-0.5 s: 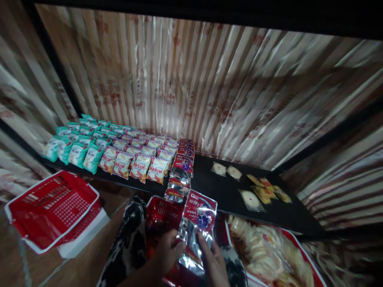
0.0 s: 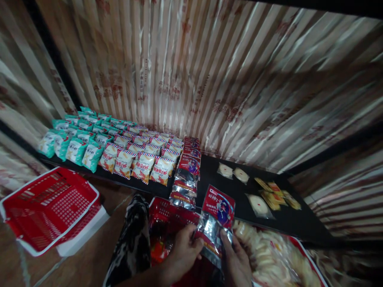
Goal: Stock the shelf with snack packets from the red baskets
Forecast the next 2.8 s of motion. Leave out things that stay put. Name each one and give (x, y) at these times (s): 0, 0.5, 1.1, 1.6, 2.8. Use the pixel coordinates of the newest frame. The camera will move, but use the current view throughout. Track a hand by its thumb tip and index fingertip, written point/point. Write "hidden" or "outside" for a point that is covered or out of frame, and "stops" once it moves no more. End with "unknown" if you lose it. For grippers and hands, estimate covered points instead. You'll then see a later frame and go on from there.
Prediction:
red and silver foil snack packet: (214, 222) (213, 189) (195, 168) (193, 162) (190, 160)
left hand: (203, 240)/(202, 236) (183, 203)/(187, 199) (183, 190)/(189, 179) (186, 184)/(192, 174) (185, 182)/(191, 173)
right hand: (220, 231)/(217, 227) (218, 193)/(217, 191) (199, 168)/(204, 165) (198, 162)/(203, 157) (197, 161)/(197, 158)

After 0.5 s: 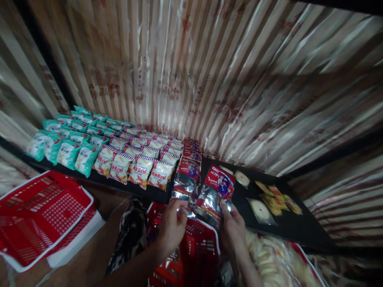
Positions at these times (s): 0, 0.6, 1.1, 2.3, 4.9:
red and silver foil snack packet: (214, 195) (196, 172) (194, 165) (191, 163) (190, 163)
left hand: (184, 212)/(188, 207) (184, 197)/(190, 185) (187, 191)/(193, 179) (185, 188)/(191, 178) unknown
right hand: (220, 201)/(219, 197) (200, 173)/(205, 169) (198, 166)/(203, 160) (197, 165)/(197, 161) unknown

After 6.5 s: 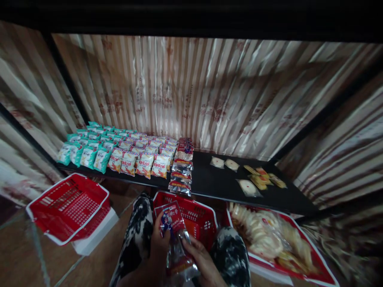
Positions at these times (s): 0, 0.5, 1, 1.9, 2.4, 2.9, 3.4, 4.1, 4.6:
red and silver foil snack packet: (176, 242) (168, 230) (156, 227) (194, 178) (211, 155) (207, 136) (198, 135) (190, 140) (191, 137)
left hand: (168, 229)/(163, 212) (171, 228)/(173, 224) (154, 235)/(152, 224) (196, 166)/(195, 165) (192, 159)/(194, 156) (194, 157)/(193, 150) (194, 159)/(192, 151) unknown
right hand: (185, 239)/(178, 234) (170, 254)/(168, 232) (169, 229)/(168, 219) (202, 176)/(200, 173) (215, 151)/(217, 152) (210, 135)/(212, 135) (199, 135)/(201, 134) (192, 139)/(194, 137) (194, 138)/(195, 137)

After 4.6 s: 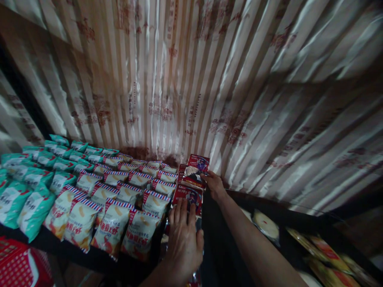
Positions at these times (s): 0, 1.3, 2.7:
left hand: (201, 230)/(194, 205) (199, 219)/(194, 196) (199, 213)/(194, 197)
right hand: (200, 174)/(203, 172) (197, 181)/(196, 181) (188, 177)/(186, 178)

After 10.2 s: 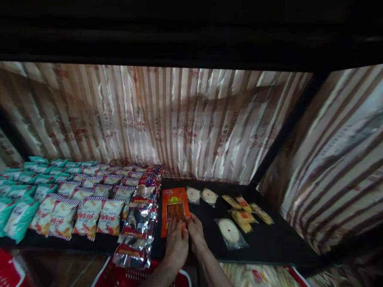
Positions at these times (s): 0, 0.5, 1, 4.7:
orange snack stick packet: (175, 210) (179, 196) (187, 190) (174, 187)
left hand: (183, 231)/(182, 221) (183, 217)/(180, 208) (188, 215)/(186, 204) unknown
right hand: (185, 215)/(184, 214) (187, 199)/(184, 197) (196, 197)/(194, 194) unknown

